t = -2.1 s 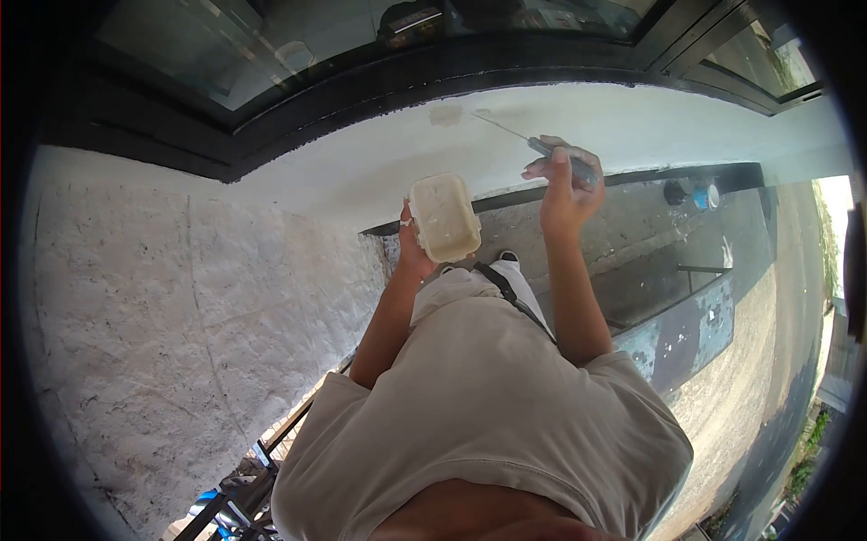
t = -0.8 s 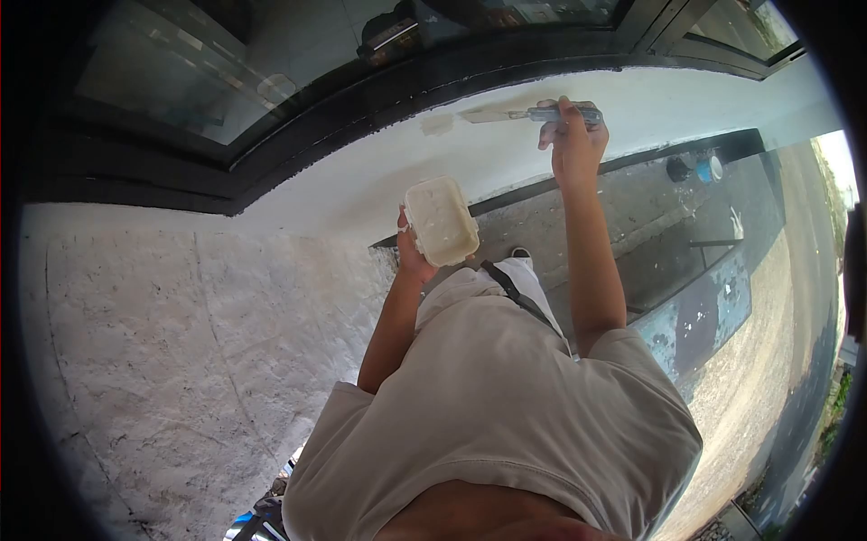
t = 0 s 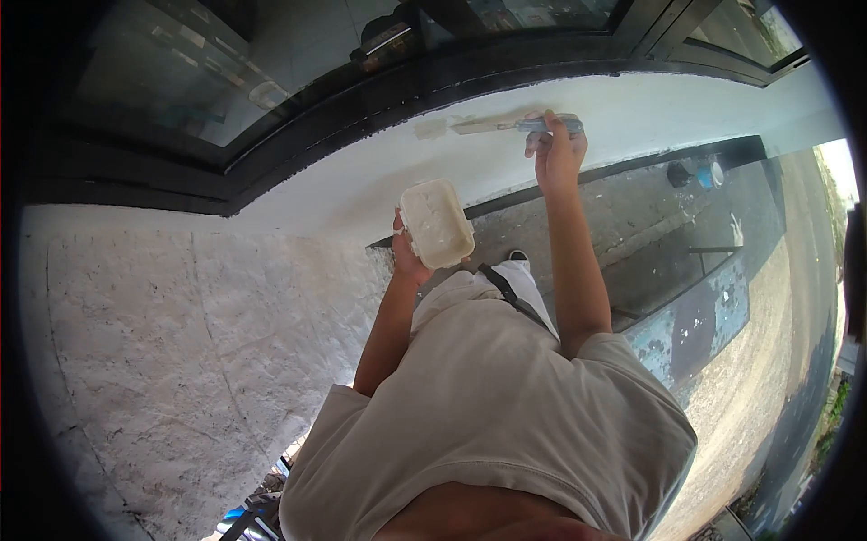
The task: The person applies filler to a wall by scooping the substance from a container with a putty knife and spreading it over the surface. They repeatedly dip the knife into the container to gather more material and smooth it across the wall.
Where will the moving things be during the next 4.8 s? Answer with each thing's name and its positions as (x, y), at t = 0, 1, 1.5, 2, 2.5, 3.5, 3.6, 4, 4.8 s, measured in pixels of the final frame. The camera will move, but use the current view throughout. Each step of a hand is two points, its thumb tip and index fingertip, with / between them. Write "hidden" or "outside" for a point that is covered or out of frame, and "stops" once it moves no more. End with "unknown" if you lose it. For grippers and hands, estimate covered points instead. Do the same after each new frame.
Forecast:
putty knife with blue-gray handle: (520, 124) (529, 110) (532, 108) (533, 114) (532, 116) (525, 137) (527, 132) (522, 118) (523, 116)
right hand: (551, 115)/(549, 118) (562, 96)/(558, 97) (561, 92)/(559, 93) (560, 100)/(560, 103) (559, 100)/(571, 107) (561, 129)/(566, 134) (565, 126)/(569, 130) (553, 104)/(551, 106) (553, 96)/(554, 95)

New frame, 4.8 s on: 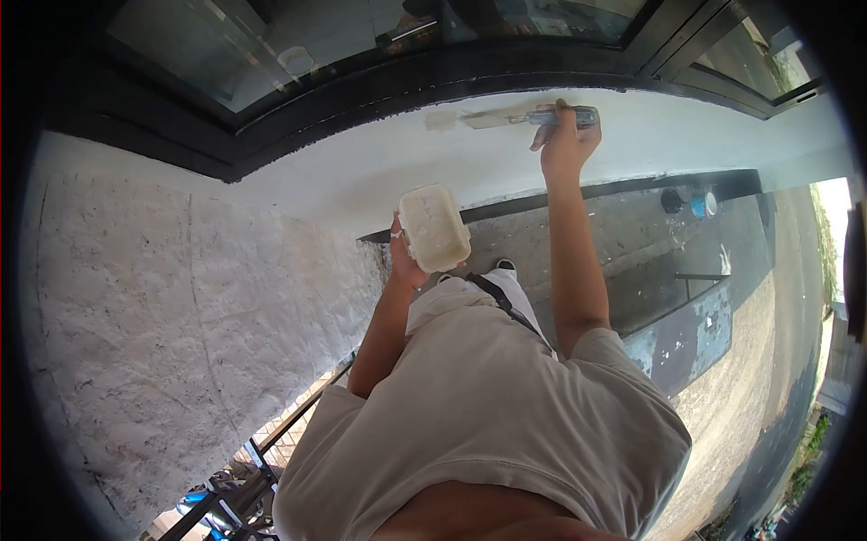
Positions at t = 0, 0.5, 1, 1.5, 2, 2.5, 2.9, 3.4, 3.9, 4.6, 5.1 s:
cream plastic filler container: (433, 229) (437, 225) (435, 223) (433, 219) (435, 220) (432, 217) (435, 217) (430, 202) (454, 222) (542, 266) (533, 265)
putty knife with blue-gray handle: (531, 118) (531, 117) (536, 121) (531, 113) (528, 117) (545, 125) (554, 130) (482, 226) (487, 244) (589, 282) (611, 291)
left hand: (391, 213)/(439, 202) (393, 210)/(439, 199) (394, 208)/(436, 195) (390, 205)/(434, 195) (396, 204)/(437, 193) (388, 203)/(434, 193) (392, 203)/(438, 193) (381, 206)/(413, 179) (403, 227)/(447, 195) (510, 270)/(522, 224) (494, 271)/(515, 241)
right hand: (561, 102)/(562, 102) (560, 105)/(564, 108) (570, 111)/(571, 115) (560, 98)/(562, 98) (559, 105)/(564, 109) (578, 120)/(579, 125) (587, 129)/(587, 133) (513, 240)/(519, 223) (497, 255)/(504, 250) (601, 289)/(607, 286) (628, 303)/(633, 297)

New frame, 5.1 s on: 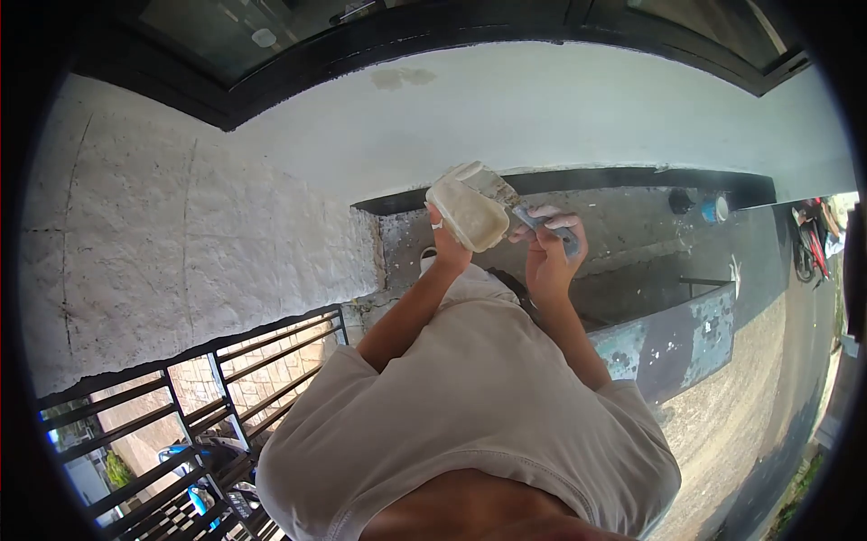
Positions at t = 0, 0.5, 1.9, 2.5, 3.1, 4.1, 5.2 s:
cream plastic filler container: (469, 207) (409, 182) (374, 161) (367, 161) stops
putty knife with blue-gray handle: (522, 215) (441, 185) (461, 102) (444, 47) (438, 62) (437, 57) (415, 88)
left hand: (424, 205)/(456, 185) (366, 179)/(401, 161) (337, 148)/(377, 137) (326, 153)/(362, 139) (330, 154)/(366, 142) stops
right hand: (543, 230)/(549, 224) (469, 194)/(477, 191) (486, 111)/(485, 111) (440, 32)/(447, 39) (442, 50)/(448, 58) (441, 42)/(448, 49) (418, 76)/(425, 89)

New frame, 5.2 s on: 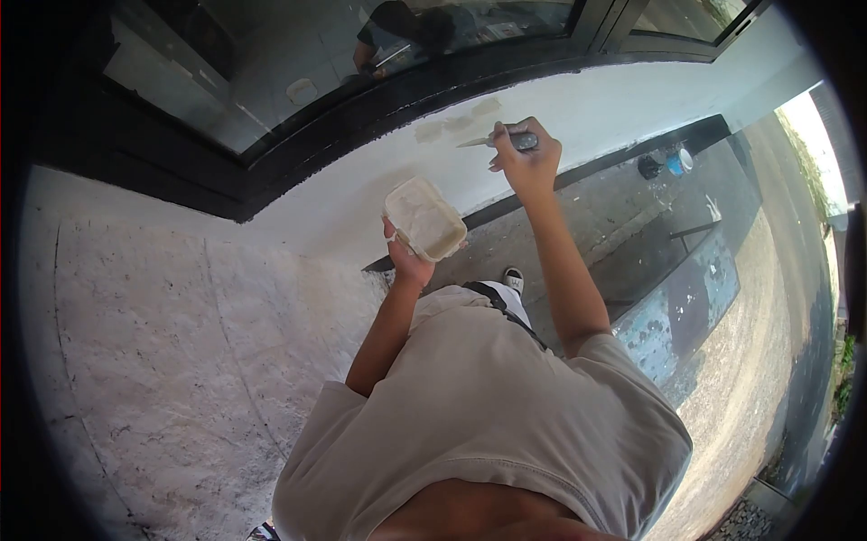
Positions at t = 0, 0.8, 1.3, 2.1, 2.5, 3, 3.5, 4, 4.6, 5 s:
putty knife with blue-gray handle: (494, 141) (478, 119) (481, 122) (493, 117) (489, 115) (495, 115) (509, 127) (509, 134) (516, 133) (500, 135)
right hand: (496, 129)/(504, 141) (475, 106)/(489, 121) (481, 106)/(496, 122) (502, 99)/(509, 116) (497, 95)/(506, 112) (509, 99)/(516, 118) (546, 116)/(541, 122) (549, 132)/(541, 132) (555, 132)/(547, 132) (537, 129)/(528, 132)

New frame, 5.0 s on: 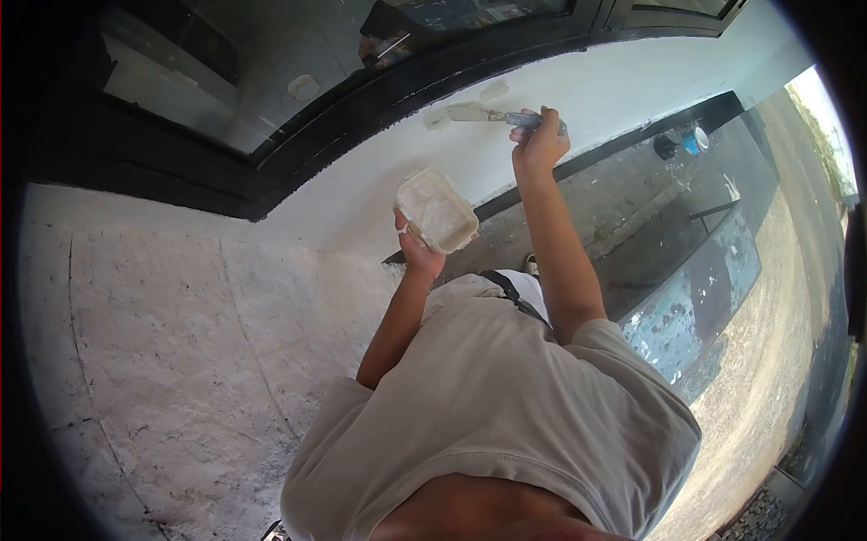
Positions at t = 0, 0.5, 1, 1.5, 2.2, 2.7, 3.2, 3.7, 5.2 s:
putty knife with blue-gray handle: (509, 118) (510, 112) (513, 108) (502, 109) (483, 107) (511, 106) (546, 91) (562, 77) (544, 92)
right hand: (546, 109)/(538, 113) (545, 98)/(538, 101) (544, 91)/(539, 96) (534, 85)/(527, 91) (512, 86)/(506, 93) (542, 91)/(538, 95) (579, 77)/(573, 81) (593, 63)/(589, 67) (580, 66)/(571, 76)

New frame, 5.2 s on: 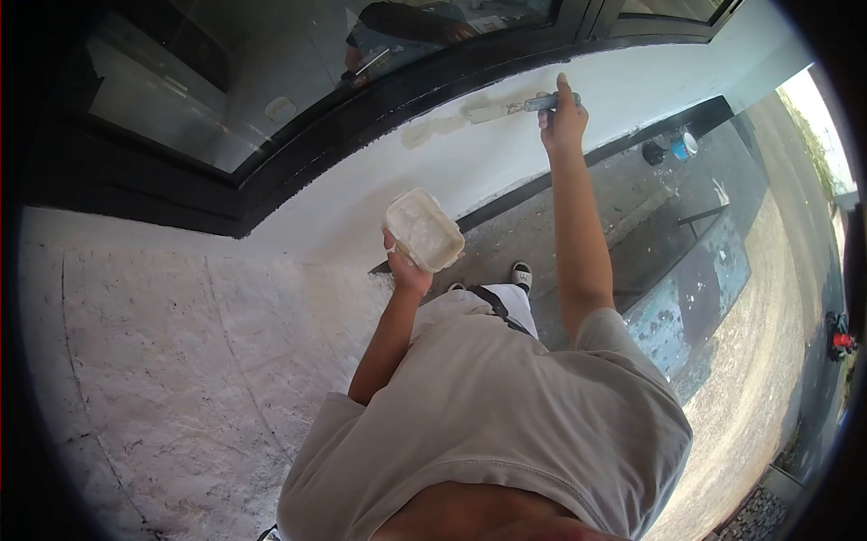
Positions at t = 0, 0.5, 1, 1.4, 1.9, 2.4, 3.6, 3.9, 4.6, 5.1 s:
cream plastic filler container: (423, 230) (425, 228) (468, 217) (495, 215) (546, 214) (606, 223) (621, 216) (611, 214) (588, 219) (524, 229)
putty knife with blue-gray handle: (526, 105) (573, 128) (550, 227) (566, 256) (598, 249) (644, 238) (657, 217) (660, 212) (648, 184) (569, 156)
left hand: (381, 230)/(410, 210) (382, 225)/(409, 206) (426, 205)/(459, 188) (453, 200)/(489, 184) (501, 212)/(524, 180) (574, 227)/(585, 193) (597, 227)/(604, 194) (585, 221)/(597, 192) (568, 227)/(564, 197) (497, 243)/(494, 211)
right hand: (562, 78)/(553, 88) (611, 119)/(599, 125) (583, 248)/(566, 231) (595, 269)/(583, 257) (630, 262)/(614, 249) (669, 238)/(654, 234) (675, 213)/(661, 212) (679, 210)/(667, 207) (667, 187)/(657, 183) (578, 153)/(573, 152)

